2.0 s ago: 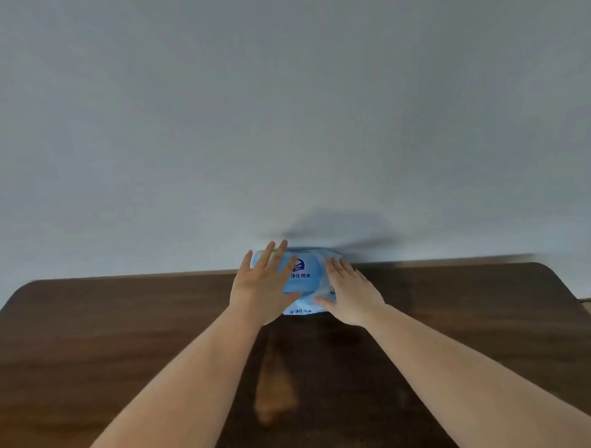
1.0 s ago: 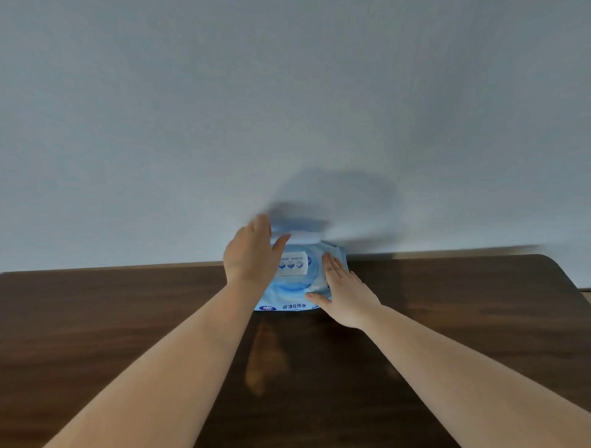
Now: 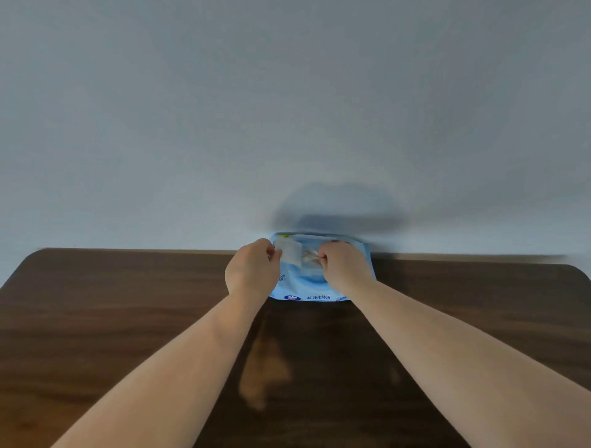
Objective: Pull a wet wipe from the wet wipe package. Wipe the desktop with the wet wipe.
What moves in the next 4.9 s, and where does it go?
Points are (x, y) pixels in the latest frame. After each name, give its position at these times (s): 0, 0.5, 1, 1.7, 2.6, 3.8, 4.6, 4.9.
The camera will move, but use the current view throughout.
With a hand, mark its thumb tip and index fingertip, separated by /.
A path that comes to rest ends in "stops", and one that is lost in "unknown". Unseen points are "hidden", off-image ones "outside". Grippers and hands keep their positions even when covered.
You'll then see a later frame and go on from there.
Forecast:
white wet wipe: (312, 258) (334, 242) (333, 252) (314, 254) (230, 345) (17, 347) (286, 337) (418, 341)
left hand: (272, 244)/(269, 253) (294, 241)/(283, 224) (308, 239)/(311, 240) (261, 249)/(263, 241) (169, 384)/(172, 364) (58, 439)/outside (237, 383)/(207, 329) (383, 388)/(352, 325)
right hand: (325, 255)/(325, 262) (356, 228)/(357, 230) (362, 248)/(359, 237) (352, 241)/(360, 257) (237, 346)/(238, 328) outside/(5, 336) (262, 351)/(275, 310) (396, 350)/(406, 314)

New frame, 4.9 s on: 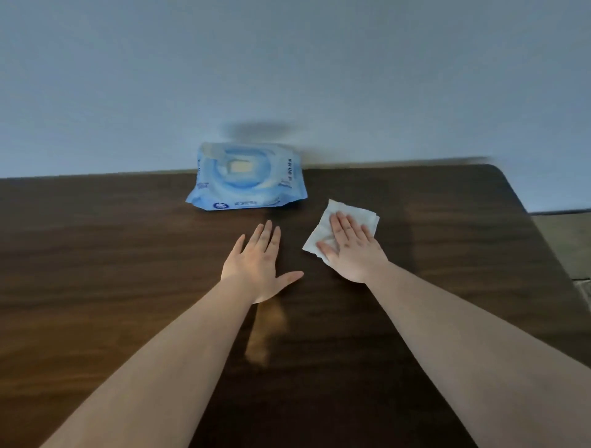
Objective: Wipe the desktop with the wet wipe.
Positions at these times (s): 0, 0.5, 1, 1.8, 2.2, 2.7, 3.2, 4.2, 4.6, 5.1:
white wet wipe: (341, 233) (484, 236) (499, 238) (232, 252) (106, 257) outside (29, 279) (407, 233) (487, 239) (500, 270)
left hand: (303, 268)/(279, 222) (418, 275)/(390, 224) (418, 276)/(389, 227) (134, 335)/(74, 295) (62, 349)/outside (46, 356)/outside (58, 352)/outside (348, 284)/(323, 236) (398, 290)/(370, 238) (399, 291)/(368, 243)
right hand: (320, 241)/(333, 212) (460, 237)/(478, 218) (474, 240)/(492, 222) (210, 270)/(221, 235) (82, 279)/(93, 243) outside outside/(12, 268) (387, 237)/(402, 215) (466, 239)/(482, 222) (476, 272)/(495, 252)

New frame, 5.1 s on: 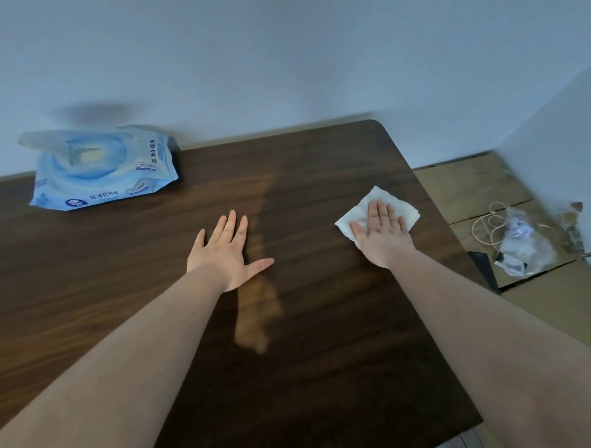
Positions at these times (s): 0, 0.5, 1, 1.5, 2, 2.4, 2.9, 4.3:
white wet wipe: (377, 216) (255, 263) (38, 333) outside outside outside (14, 346) (362, 255)
left hand: (274, 255)/(247, 213) (173, 300)/(137, 255) outside outside outside outside outside (294, 321)/(259, 266)
right hand: (354, 222)/(373, 200) (230, 280)/(248, 243) (6, 368)/(27, 313) outside outside outside outside/(2, 325) (341, 265)/(357, 235)

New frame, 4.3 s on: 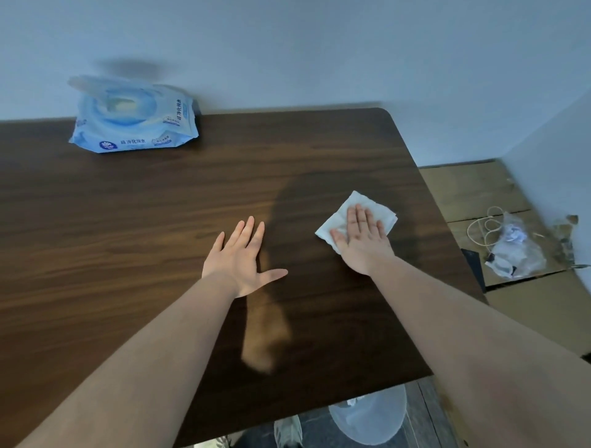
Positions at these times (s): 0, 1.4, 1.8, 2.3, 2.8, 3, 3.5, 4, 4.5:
white wet wipe: (356, 223) outside outside outside (235, 280) (309, 268) (400, 265) (363, 278) (170, 315)
left hand: (287, 266)/(262, 219) outside outside outside (168, 360)/(126, 296) (240, 346)/(205, 281) (272, 345)/(239, 285) (264, 347)/(230, 284) outside
right hand: (336, 229)/(353, 206) outside outside outside (213, 300)/(227, 257) (288, 282)/(302, 246) (381, 273)/(397, 245) (341, 288)/(359, 256) (141, 340)/(163, 291)

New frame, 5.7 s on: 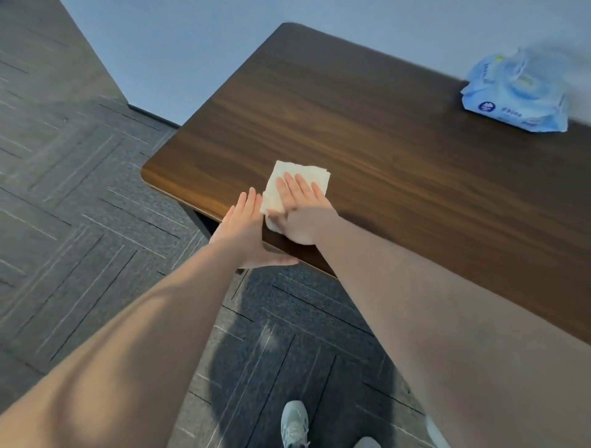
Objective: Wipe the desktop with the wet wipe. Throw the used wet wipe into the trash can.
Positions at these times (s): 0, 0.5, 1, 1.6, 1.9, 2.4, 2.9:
white wet wipe: (295, 193) (415, 257) outside outside outside outside outside
left hand: (300, 261)/(263, 192) (397, 269)/(369, 206) (582, 345)/(562, 277) outside outside outside outside
right hand: (270, 210)/(280, 178) (390, 271)/(399, 233) (585, 336)/outside outside outside outside outside

